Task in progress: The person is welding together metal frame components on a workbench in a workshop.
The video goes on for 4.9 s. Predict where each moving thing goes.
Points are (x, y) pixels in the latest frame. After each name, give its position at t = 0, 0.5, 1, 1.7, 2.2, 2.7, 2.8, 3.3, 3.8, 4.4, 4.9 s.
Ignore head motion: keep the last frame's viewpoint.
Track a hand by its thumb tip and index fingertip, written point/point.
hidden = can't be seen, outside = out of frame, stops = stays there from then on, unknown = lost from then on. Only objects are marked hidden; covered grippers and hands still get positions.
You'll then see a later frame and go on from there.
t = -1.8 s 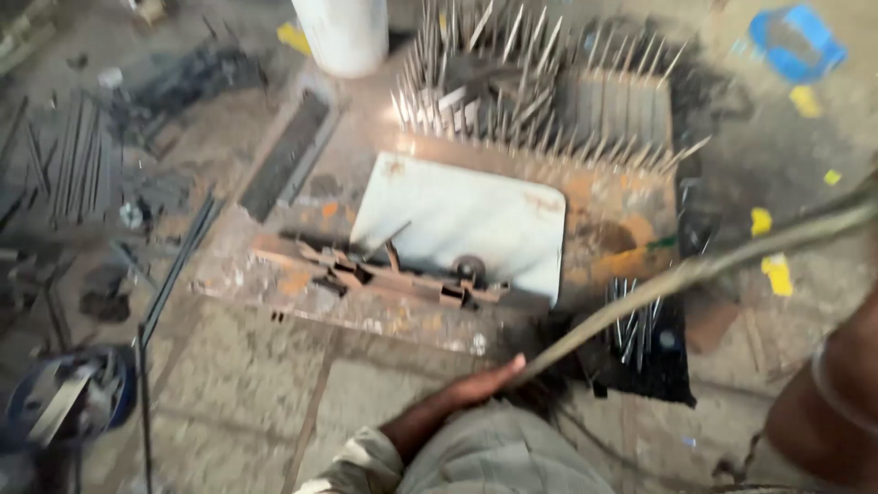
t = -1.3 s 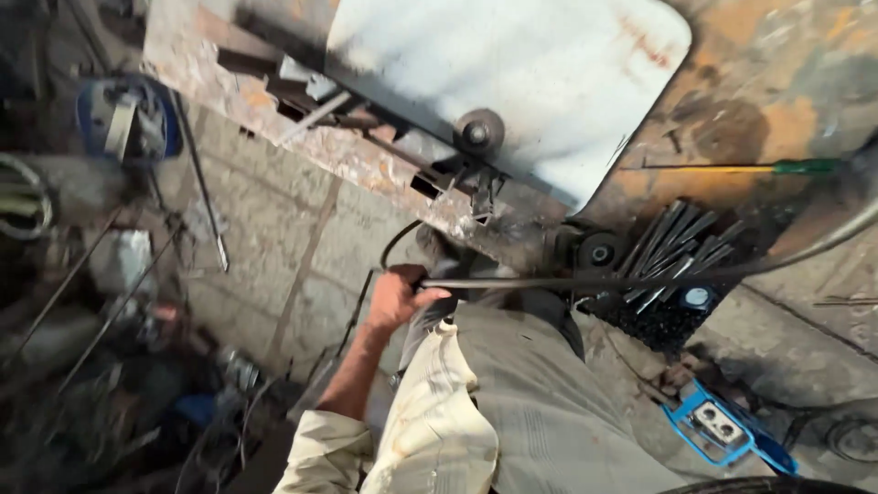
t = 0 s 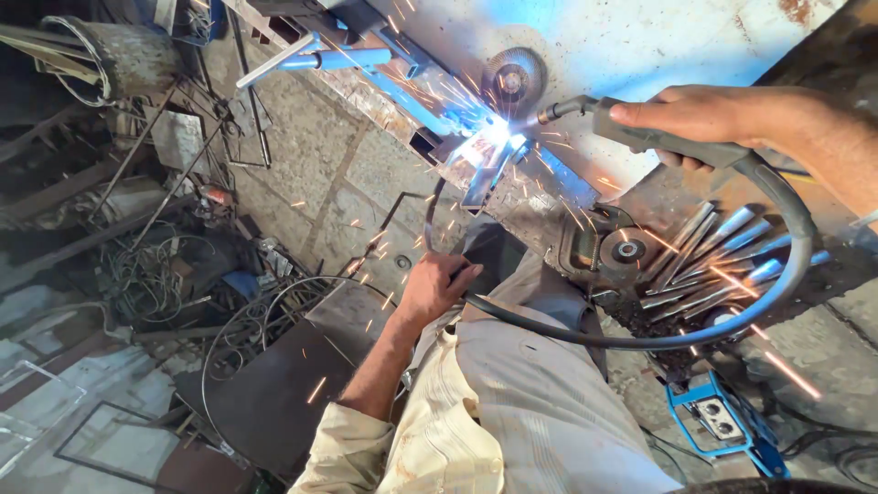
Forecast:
welding torch with black cable: (645, 132) (647, 134) (654, 138) (644, 152) (639, 156) (632, 172) (628, 177) (611, 206) (599, 232) (579, 251) (568, 253)
left hand: (478, 270)/(466, 276) (478, 274)/(463, 282) (479, 276)/(467, 280) (476, 278)/(462, 288) (471, 280)/(458, 284) (458, 271)/(444, 279) (455, 268)/(443, 273) (444, 267)/(436, 267) (430, 250)/(416, 250) (422, 243)/(408, 238) (417, 248)/(402, 244)
right hand: (614, 116)/(650, 155) (613, 116)/(653, 157) (620, 122)/(658, 162) (619, 145)/(666, 184) (621, 152)/(655, 188) (617, 170)/(642, 205) (616, 175)/(641, 209) (606, 206)/(605, 223) (599, 227)/(589, 248) (581, 244)/(567, 254) (567, 248)/(554, 265)

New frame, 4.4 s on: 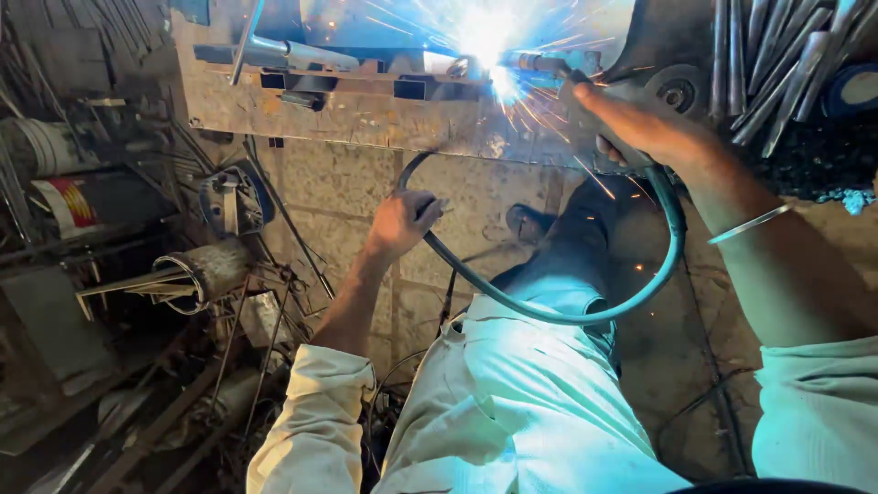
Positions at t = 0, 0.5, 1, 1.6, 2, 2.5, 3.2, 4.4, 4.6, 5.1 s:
welding torch with black cable: (593, 107) (583, 118) (580, 129) (578, 135) (575, 137) (570, 140) (567, 141) (601, 205) (609, 220) (471, 190)
left hand: (442, 205)/(430, 213) (440, 213)/(427, 223) (438, 220)/(429, 230) (435, 223)/(424, 236) (436, 225)/(420, 237) (432, 229)/(421, 239) (430, 233)/(416, 246) (455, 185)/(455, 183) (445, 186)/(447, 177) (437, 176)/(439, 155)
right hand: (584, 90)/(586, 127) (575, 106)/(582, 147) (572, 117)/(578, 155) (569, 126)/(579, 165) (566, 130)/(578, 170) (562, 135)/(575, 175) (560, 135)/(574, 177) unknown

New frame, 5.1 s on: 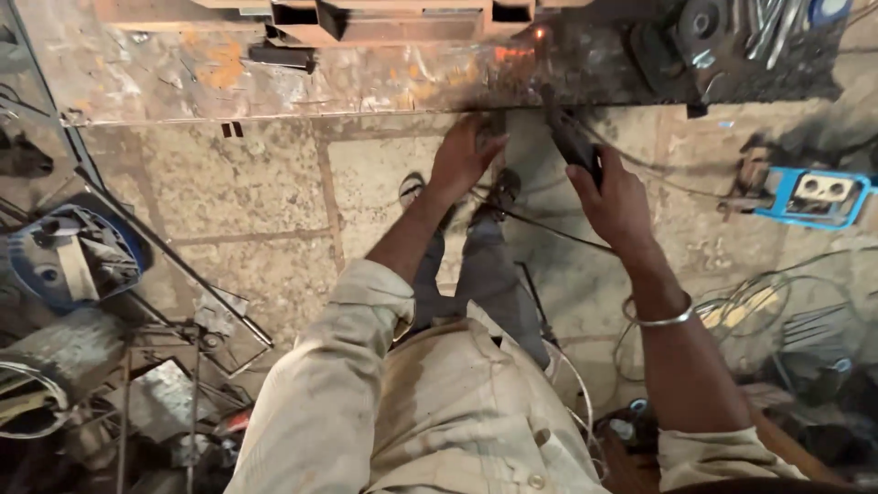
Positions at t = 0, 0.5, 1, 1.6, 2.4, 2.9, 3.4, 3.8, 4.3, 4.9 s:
welding torch with black cable: (573, 141) (550, 125) (542, 114) (539, 109) (539, 118) (542, 110) stops
left hand: (507, 140)/(491, 119) (533, 126)/(507, 103) (527, 120)/(497, 104) (523, 116)/(496, 109) (527, 122)/(503, 110) (529, 115)/(505, 109) (530, 116)/(500, 107) (531, 115)/(504, 104) (533, 120)/(513, 116) (536, 120)/(519, 122)
right hand: (572, 170)/(594, 150) (542, 145)/(571, 128) (531, 129)/(559, 122) (529, 128)/(557, 128) (534, 139)/(556, 128) (536, 127)/(562, 126) (538, 131)/(560, 134) (537, 130)/(559, 134) (537, 132)/(562, 135) (537, 136)/(568, 133)

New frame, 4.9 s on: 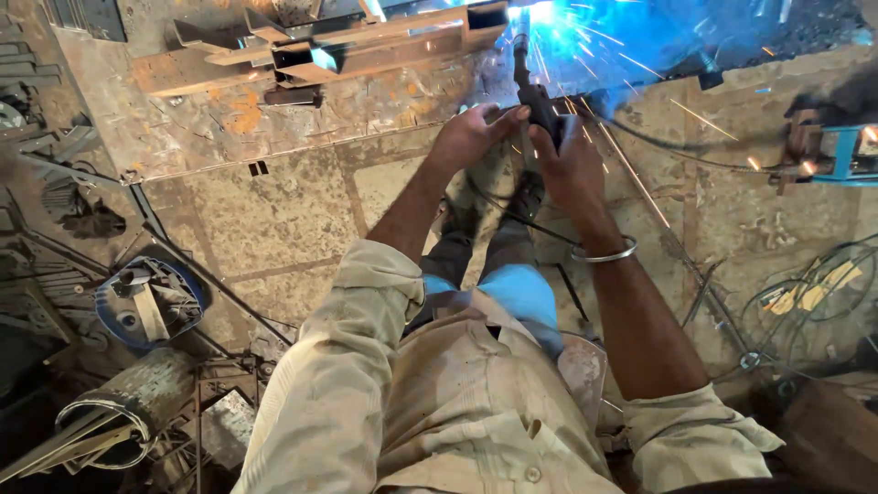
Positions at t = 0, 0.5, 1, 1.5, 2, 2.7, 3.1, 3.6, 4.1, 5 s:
welding torch with black cable: (536, 107) (538, 108) (540, 110) (629, 144) outside outside outside outside stops
left hand: (526, 115)/(515, 121) (525, 114)/(512, 112) (526, 117)/(504, 117) (491, 142)/(478, 127) (395, 180)/(396, 174) (271, 158)/(287, 149) (203, 139)/(225, 134) (261, 133)/(276, 124) (220, 115)/(234, 121) (66, 47)/(80, 42)
right hand: (532, 131)/(566, 124) (531, 129)/(560, 123) (535, 130)/(559, 128) (626, 167)/(631, 149) outside outside outside outside (672, 8)/(689, 11) (679, 37)/(685, 27)

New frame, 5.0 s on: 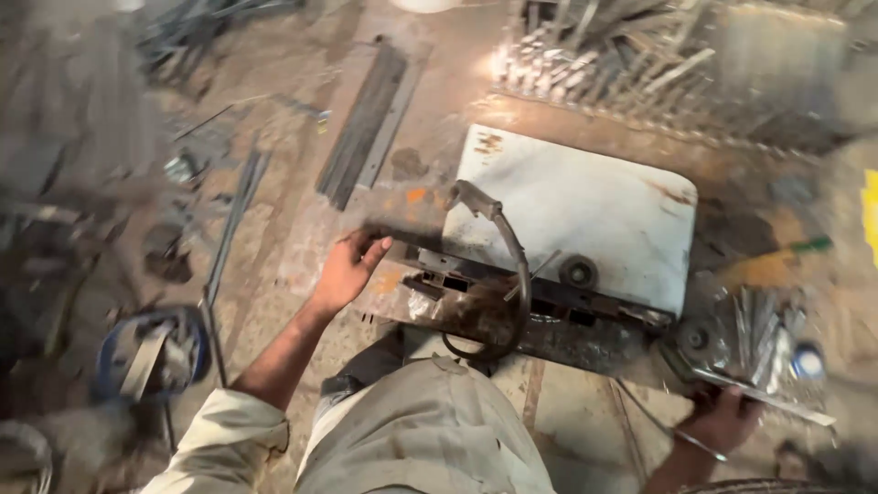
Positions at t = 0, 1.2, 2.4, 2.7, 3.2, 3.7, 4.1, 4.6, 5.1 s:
short shiny steel rod: (761, 397) (422, 258) (428, 262) (430, 265) (427, 273) (430, 273) stops
small dark metal clamp piece: (423, 287) hidden hidden (424, 335) (428, 324) (441, 343) (433, 292) (436, 289) (436, 283)
left hand: (389, 245)/(384, 236) (397, 254)/(416, 229) (417, 268)/(428, 264) (421, 268)/(433, 262) (418, 276)/(429, 265) (422, 274)/(432, 263) (421, 272)/(434, 266) (418, 275)/(434, 266) (417, 279)/(438, 268)
right hand: (726, 381)/(730, 376) (417, 251)/(432, 253) (472, 200)/(497, 179) (428, 306)/(425, 312) (415, 302)/(433, 304) (421, 321)/(423, 331) (409, 270)/(424, 270) (418, 260)/(430, 261) (478, 212)/(509, 196)

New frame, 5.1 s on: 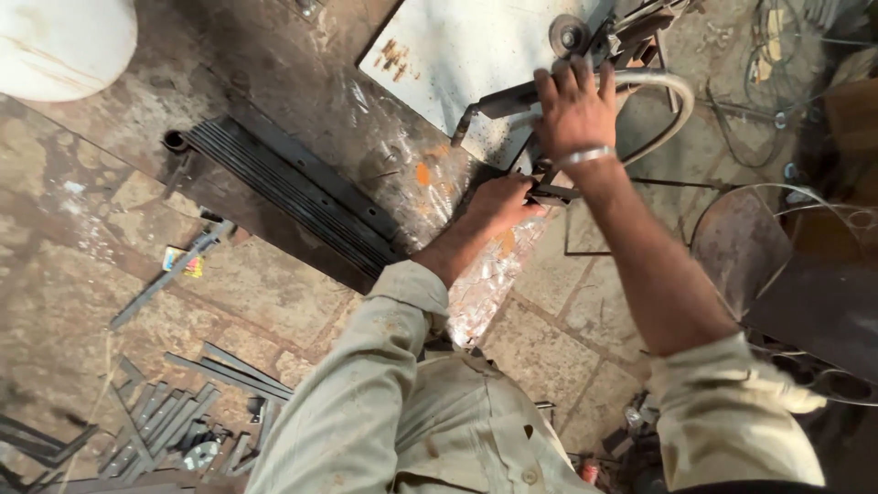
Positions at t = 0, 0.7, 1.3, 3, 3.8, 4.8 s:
welding torch with black cable: (513, 99) (722, 353) (524, 294) (511, 271) (520, 272) (604, 387)
right hand: (535, 116)/(547, 70) (730, 343)/(715, 330) (532, 299)/(521, 304) (520, 269)/(508, 281) (530, 272)/(513, 288) (608, 386)/(586, 352)

